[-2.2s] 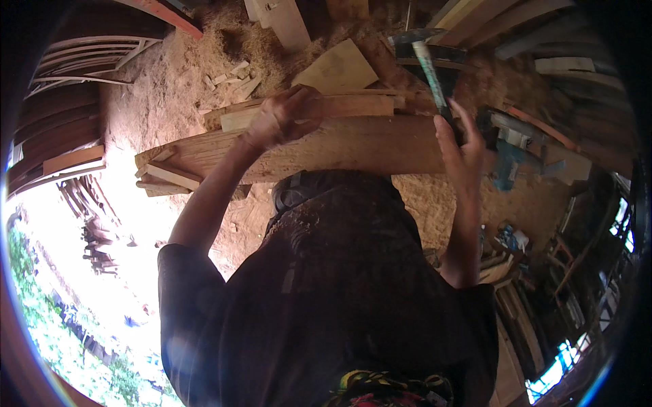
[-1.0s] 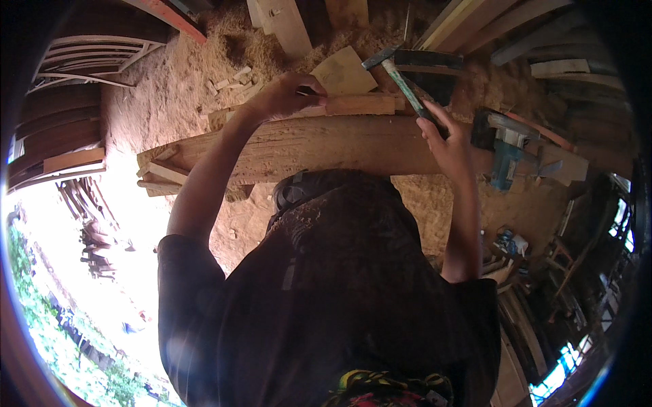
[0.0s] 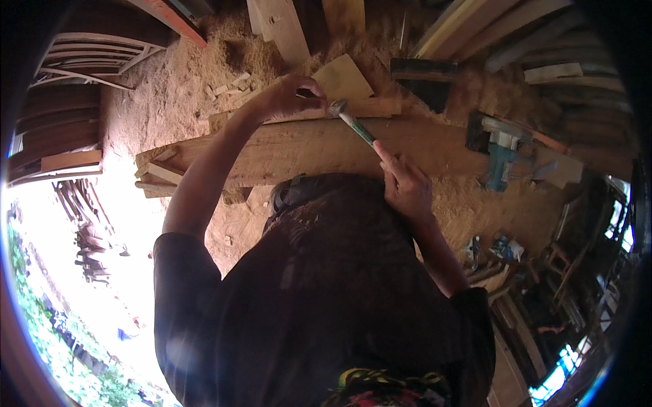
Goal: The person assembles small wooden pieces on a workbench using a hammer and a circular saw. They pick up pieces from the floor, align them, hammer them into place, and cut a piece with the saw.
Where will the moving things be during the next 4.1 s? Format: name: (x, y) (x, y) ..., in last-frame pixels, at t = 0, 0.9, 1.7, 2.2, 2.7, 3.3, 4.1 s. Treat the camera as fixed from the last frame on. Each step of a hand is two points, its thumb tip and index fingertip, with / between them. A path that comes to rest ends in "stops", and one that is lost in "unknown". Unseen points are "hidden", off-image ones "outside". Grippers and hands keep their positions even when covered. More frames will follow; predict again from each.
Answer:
hammer with green handle: (356, 126) (390, 132) (353, 104) (404, 113) (370, 124) (400, 120) (401, 123)
left hand: (323, 105)/(323, 100) (336, 153)/(344, 144) (299, 159)/(301, 148) (324, 118)/(320, 94) (323, 117)/(321, 92) (328, 110)/(321, 99) (322, 103)/(313, 96)
right hand: (388, 166)/(379, 143) (413, 157)/(413, 149) (377, 114)/(375, 98) (410, 146)/(404, 139) (388, 144)/(392, 140) (404, 144)/(401, 146) (404, 144)/(407, 145)

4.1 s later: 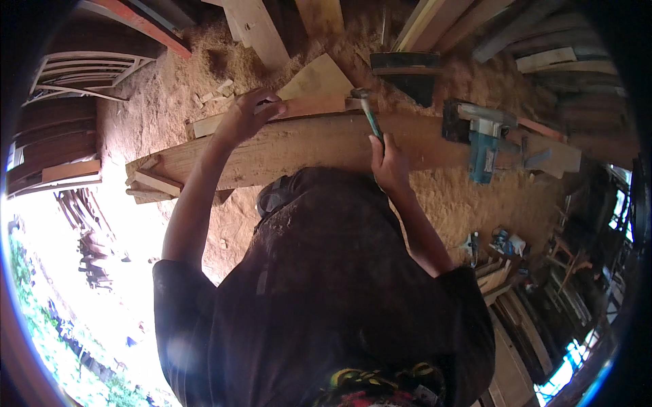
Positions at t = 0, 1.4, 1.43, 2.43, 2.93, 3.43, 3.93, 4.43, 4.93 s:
hammer with green handle: (371, 119) (386, 130) (386, 131) (309, 143) (314, 144) (310, 148) (310, 152) (307, 145) (319, 124)
short wooden block: (158, 182) (158, 182) (158, 182) (157, 182) (160, 162) hidden hidden hidden hidden
left hand: (282, 106)/(276, 100) (287, 128)/(285, 107) (288, 127)/(286, 106) (184, 168)/(164, 177) (172, 168)/(174, 152) (211, 176)/(219, 166) (348, 244)/(351, 246) (352, 241)/(358, 242) (349, 249)/(351, 248)
right hand: (373, 141)/(378, 142) (387, 150)/(385, 156) (386, 153)/(386, 157) (346, 143)/(346, 128) (348, 142)/(348, 128) (340, 143)/(339, 127) (334, 137)/(329, 122) (337, 128)/(325, 111) (360, 111)/(357, 95)

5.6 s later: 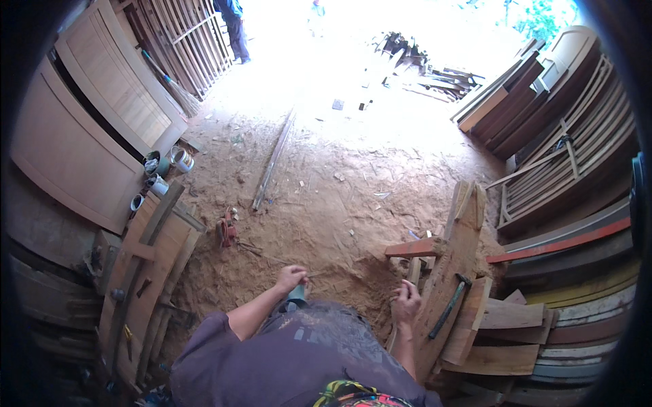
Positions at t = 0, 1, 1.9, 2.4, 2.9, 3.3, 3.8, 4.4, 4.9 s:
left hand: (304, 273)/(306, 271) (400, 281)/(408, 261) (382, 319)/(376, 312) (377, 333)/(383, 332) (420, 355)/(424, 347) (379, 313)/(373, 307) (413, 363)/(399, 359) (372, 308)/(371, 294) (412, 302)/(424, 282)
right hand: (403, 284)/(401, 281) (402, 261)/(382, 248) (325, 284)/(323, 286) (350, 277)/(348, 276) (377, 256)/(373, 257) (358, 280)/(359, 282) (347, 273)/(350, 272) (356, 272)/(358, 269) (414, 266)/(398, 246)

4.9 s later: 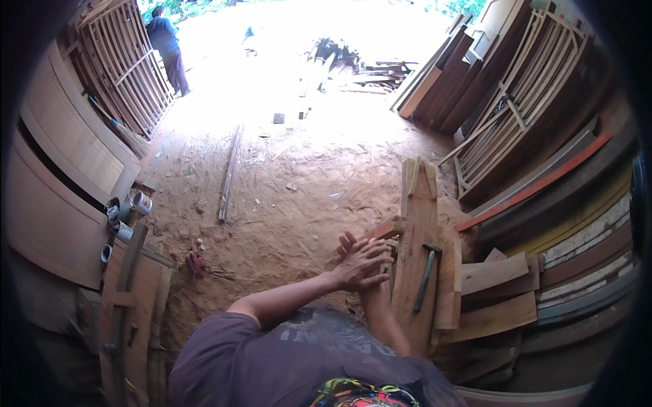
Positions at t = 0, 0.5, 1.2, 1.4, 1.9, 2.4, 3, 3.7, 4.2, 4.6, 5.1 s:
left hand: (385, 280)/(391, 258) (341, 249)/(339, 239) (289, 311)/(290, 317) (283, 310)/(285, 317) (278, 310)/(279, 315) (287, 309)/(281, 310) (281, 293)/(277, 297) (261, 280)/(260, 283) (259, 279)/(260, 283) (260, 305)/(260, 306) (265, 293)/(265, 297)
right hand: (378, 247)/(358, 233) (378, 256)/(349, 250) (357, 293)/(354, 296) (352, 285)/(349, 287) (355, 309)/(354, 310) (360, 300)/(358, 303) (364, 306)/(362, 311) (327, 317)/(326, 319) (335, 303)/(335, 306) (369, 306)/(372, 307) (374, 295)/(384, 293)

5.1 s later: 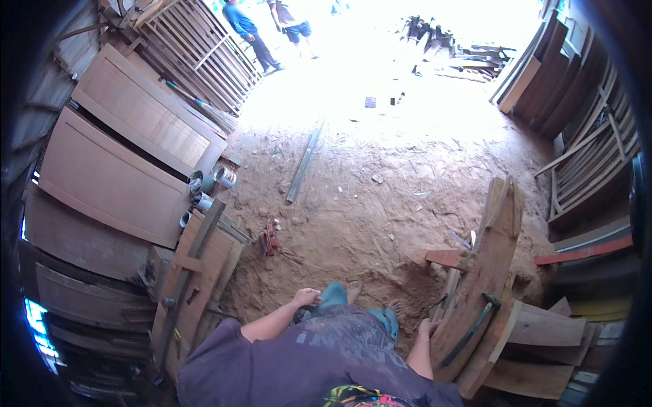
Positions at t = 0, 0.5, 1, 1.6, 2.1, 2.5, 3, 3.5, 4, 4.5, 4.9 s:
long wooden stick with metal crosspiece: (446, 300) (446, 300) (444, 302) (441, 301) (415, 297) (379, 299) (331, 240) (318, 242) (327, 250) (333, 258) (317, 248)
left hand: (319, 290)/(320, 293) (310, 283)/(310, 285) (301, 284)/(301, 287) (303, 282)/(303, 286) (320, 277)/(320, 280) (324, 273)/(325, 277) (330, 231)/(334, 231) (308, 223)/(318, 224) (308, 230)/(315, 236) (313, 231)/(319, 238) (332, 235)/(332, 244)
right hand: (427, 317)/(438, 318) (421, 324)/(433, 328) (420, 329)/(427, 333) (417, 329)/(421, 333) (410, 312)/(404, 316) (391, 305)/(390, 310) (370, 292)/(372, 286) (372, 281)/(377, 260) (376, 275)/(384, 264) (385, 292)/(393, 288) (386, 299)/(395, 302)

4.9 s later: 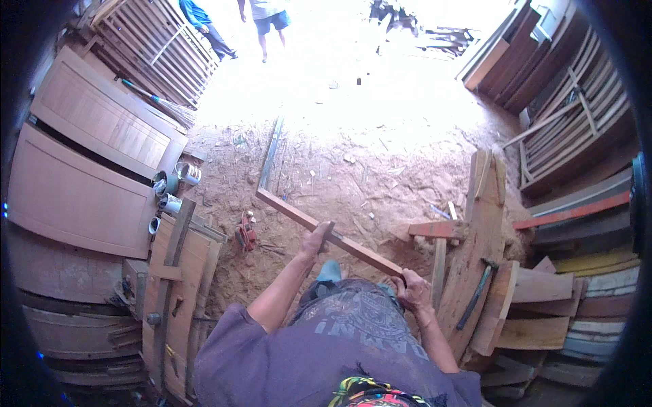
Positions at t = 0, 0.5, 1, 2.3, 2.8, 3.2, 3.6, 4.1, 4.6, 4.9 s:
long wooden stick with metal crosspiece: (330, 236) (330, 233) (333, 217) (361, 215) (405, 215) (394, 214) (384, 204) (376, 206) (383, 203) (350, 207)
left hand: (327, 220)/(328, 229) (328, 219)/(328, 229) (314, 202)/(321, 204) (380, 220)/(385, 232) (350, 240)/(348, 247) (377, 258)/(374, 264) (393, 282)/(385, 287) (371, 275)/(366, 281) (346, 188)/(348, 173) (328, 163)/(333, 156)
right hand: (395, 277)/(403, 278) (396, 271)/(404, 272) (406, 252)/(407, 249) (391, 261)/(401, 250) (404, 257)/(403, 262) (388, 269)/(392, 269) (373, 270)/(375, 263) (366, 268)/(369, 262) (370, 259)/(380, 258) (357, 261)/(368, 258)

